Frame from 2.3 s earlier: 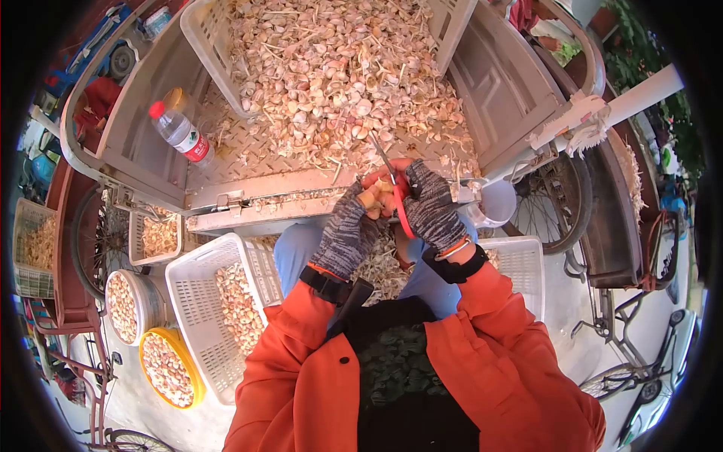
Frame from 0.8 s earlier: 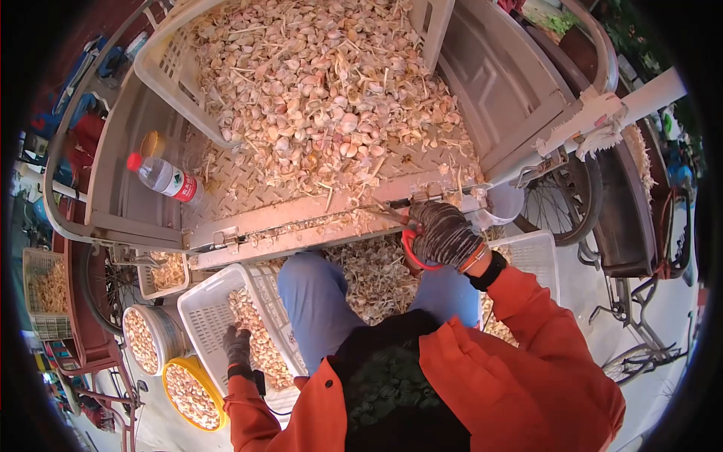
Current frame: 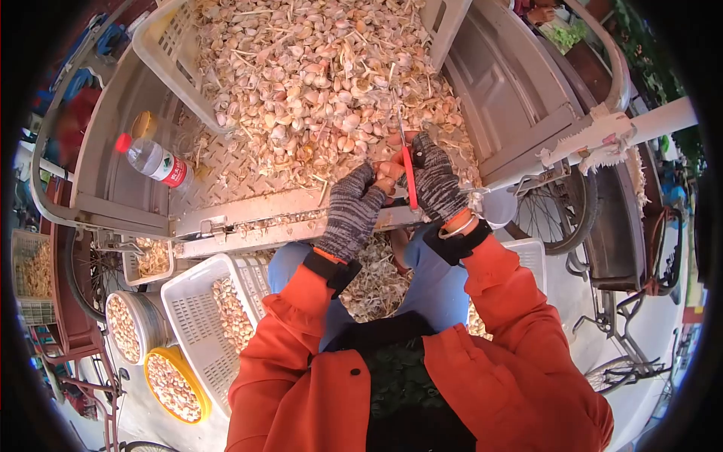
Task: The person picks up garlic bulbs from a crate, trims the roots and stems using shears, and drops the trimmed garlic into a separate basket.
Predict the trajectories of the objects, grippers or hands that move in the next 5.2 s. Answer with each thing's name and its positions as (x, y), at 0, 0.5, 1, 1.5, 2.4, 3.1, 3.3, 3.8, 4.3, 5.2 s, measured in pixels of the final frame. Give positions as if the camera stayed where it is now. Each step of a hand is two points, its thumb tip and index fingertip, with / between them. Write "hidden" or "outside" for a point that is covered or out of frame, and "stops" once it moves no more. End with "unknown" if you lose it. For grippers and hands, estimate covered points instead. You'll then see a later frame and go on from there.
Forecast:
red-handled shears: (407, 162) (419, 244) (438, 272) (426, 235) (406, 230) (417, 128) (419, 130) (399, 228) (392, 249) (439, 126)
garlic bulb: (389, 171) (340, 230) hidden hidden hidden hidden hidden hidden hidden hidden
garlic bulb: hidden hidden hidden hidden (388, 234) (370, 172) hidden hidden hidden hidden
left hand: (387, 184)/(388, 174) (340, 230)/(341, 208) (329, 204)/(333, 207) (359, 147)/(367, 127) (385, 223)/(390, 228) (369, 171)/(376, 167) (380, 154)/(387, 153) (395, 228)/(381, 225) (367, 245)/(371, 241) (403, 136)/(404, 123)
right hand: (383, 169)/(393, 145) (403, 260)/(412, 229) (432, 287)/(416, 273) (430, 240)/(422, 220) (412, 232)/(404, 209) (421, 128)/(421, 117) (422, 132)/(422, 122) (401, 216)/(393, 209) (395, 235)/(385, 229) (441, 128)/(442, 116)

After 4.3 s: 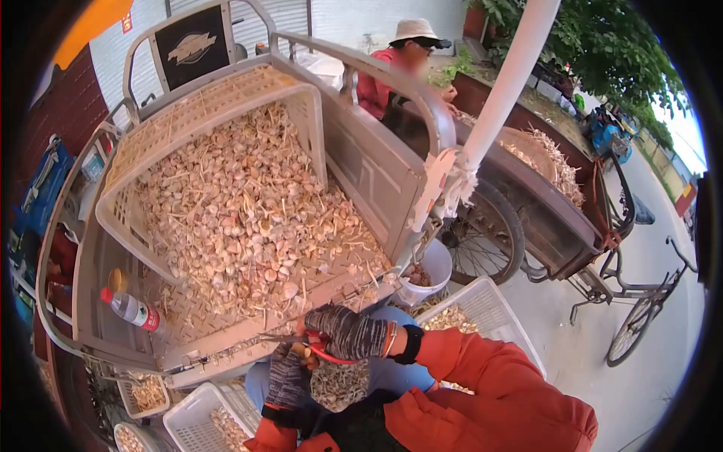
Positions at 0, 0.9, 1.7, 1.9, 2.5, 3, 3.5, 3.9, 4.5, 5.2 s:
red-handled shears: (311, 345) (333, 235) (338, 268) (344, 274) (318, 242) (320, 278) (335, 326) (289, 291) (279, 272) (332, 343)
garlic bulb: hidden hidden hidden hidden hidden (294, 286) (294, 324) hidden hidden hidden
garlic bulb: hidden hidden hidden hidden hidden hidden hidden hidden (271, 292) (278, 348)
left hand: (298, 347)/(302, 344) (310, 254)/(309, 242) (321, 291)/(315, 287) (312, 307)/(319, 303) (295, 274)/(302, 270) (289, 286)/(296, 279) (287, 324)/(294, 315) (215, 402)/(215, 399) (250, 322)/(245, 305) (283, 351)/(278, 332)
right hand: (307, 335)/(301, 332) (335, 236)/(333, 226) (322, 283)/(324, 257) (328, 285)/(330, 260) (318, 249)/(312, 239) (319, 285)/(310, 265) (337, 328)/(326, 314) (288, 302)/(280, 282) (272, 284)/(268, 265) (339, 342)/(321, 326)

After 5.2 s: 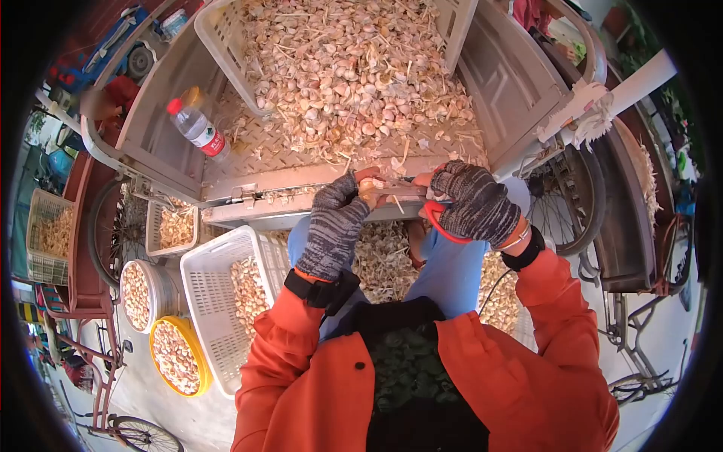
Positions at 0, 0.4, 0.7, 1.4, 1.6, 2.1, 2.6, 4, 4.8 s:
red-handled shears: (429, 206) (423, 220) (420, 184) (403, 200) (391, 202) (401, 217) (398, 211) (392, 224) (445, 167)
garlic bulb: (369, 188) (366, 201) (369, 191) (361, 197) (363, 199) (361, 200) (365, 201) (336, 206) hidden
left hand: (375, 192)/(376, 172) (370, 205)/(374, 189) (371, 197)/(376, 180) (359, 198)/(359, 184) (355, 200)/(358, 189) (362, 203)/(361, 190) (363, 202)/(362, 188) (338, 207)/(336, 195) (234, 290)/(225, 287)
right hand: (437, 207)/(427, 182) (422, 221)/(416, 218) (404, 204)/(406, 159) (375, 216)/(386, 178) (378, 221)/(383, 184) (407, 222)/(400, 203) (398, 217)/(397, 192) (390, 228)/(388, 216) (449, 162)/(451, 146)

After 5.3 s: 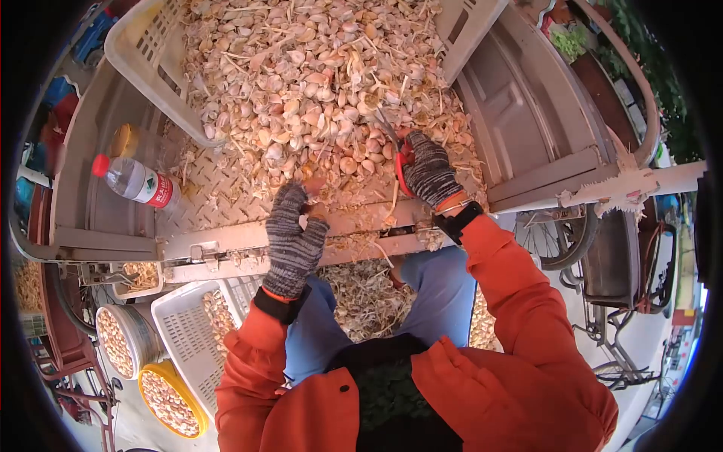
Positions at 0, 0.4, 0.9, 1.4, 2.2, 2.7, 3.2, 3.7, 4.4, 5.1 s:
red-handled shears: (399, 153) (452, 215) (408, 140) (427, 171) (445, 283) (404, 132) (419, 233) (442, 266) (361, 164) (412, 289)
garlic bulb: hidden hidden hidden (411, 183) (392, 275) hidden hidden hidden hidden hidden
garlic bulb: hidden hidden hidden hidden hidden hidden (367, 259) (351, 335) hidden hidden
left hand: (319, 211)/(319, 186) (395, 162)/(392, 136) (382, 176)/(375, 165) (406, 182)/(409, 169) (391, 277)/(396, 261) (336, 213)/(347, 205) (367, 261)/(374, 241) (343, 344)/(355, 315) (292, 239)/(294, 217) (349, 262)/(356, 244)
right hand: (400, 158)/(401, 140) (432, 230)/(435, 207) (409, 142)/(414, 129) (416, 177)/(418, 151) (437, 290)/(436, 262) (406, 138)/(409, 119) (410, 242)/(407, 205) (428, 270)/(433, 245) (368, 170)/(363, 151) (418, 290)/(413, 264)

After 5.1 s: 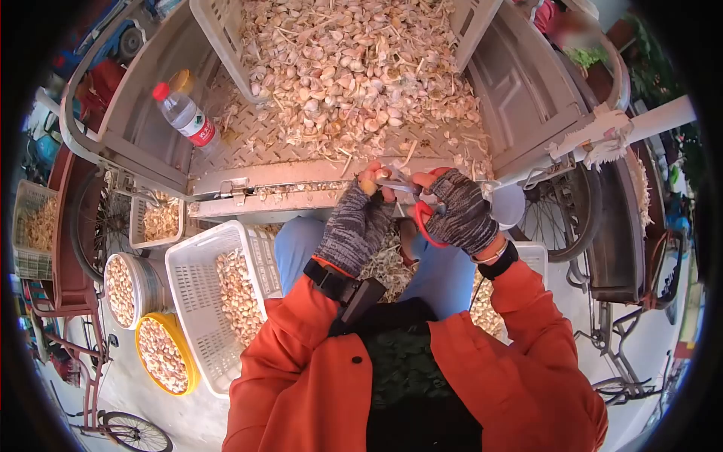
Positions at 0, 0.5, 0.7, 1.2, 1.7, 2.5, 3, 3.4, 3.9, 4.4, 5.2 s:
red-handled shears: (418, 203) (412, 227) (421, 154) (372, 115) (387, 112) (389, 125) (391, 115) (361, 154) (412, 214) (412, 231) (399, 264)
garlic bulb: (378, 179) (367, 201) hidden hidden hidden hidden hidden hidden hidden hidden hidden
garlic bulb: hidden hidden hidden hidden hidden hidden (380, 122) (357, 163) (352, 197) (355, 203) hidden
left hand: (366, 177)/(373, 168) (362, 199)/(365, 190) (334, 164)/(344, 158) (368, 125)/(364, 109) (346, 128)/(347, 115) (322, 160)/(323, 156) (342, 135)/(335, 127) (348, 152)/(354, 154) (360, 200)/(367, 173) (369, 211)/(372, 203) (228, 261)/(226, 246)
right hand: (423, 208)/(419, 177) (412, 230)/(402, 226) (416, 156)/(414, 136) (378, 122)/(379, 103) (383, 120)/(382, 100) (391, 140)/(387, 121) (385, 126)/(382, 102) (371, 157)/(354, 131) (412, 230)/(410, 193) (410, 235)/(408, 222) (400, 255)/(396, 247)

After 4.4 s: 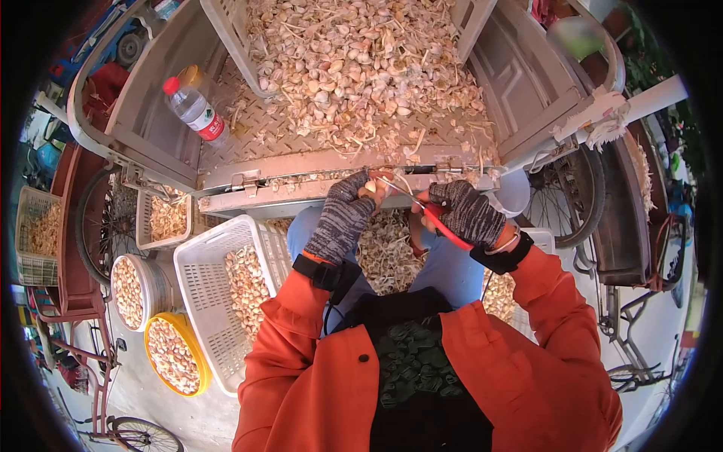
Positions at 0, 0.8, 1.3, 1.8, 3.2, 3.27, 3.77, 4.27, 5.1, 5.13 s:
red-handled shears: (427, 212) (413, 249) (389, 236) (339, 255) (282, 220) (280, 222) (261, 229) (258, 225) (287, 285) (287, 298)
left hand: (386, 193)/(388, 186) (242, 251)/(240, 236) (267, 228)/(271, 226) (325, 235)/(330, 237) (262, 219)/(266, 208) (259, 221)/(263, 208) (245, 227)/(246, 213) (247, 229)/(248, 221) (273, 258)/(292, 240) (273, 276)/(292, 256)
right hand: (425, 216)/(423, 205) (414, 240)/(409, 234) (390, 237)/(389, 227) (397, 250)/(398, 250) unknown

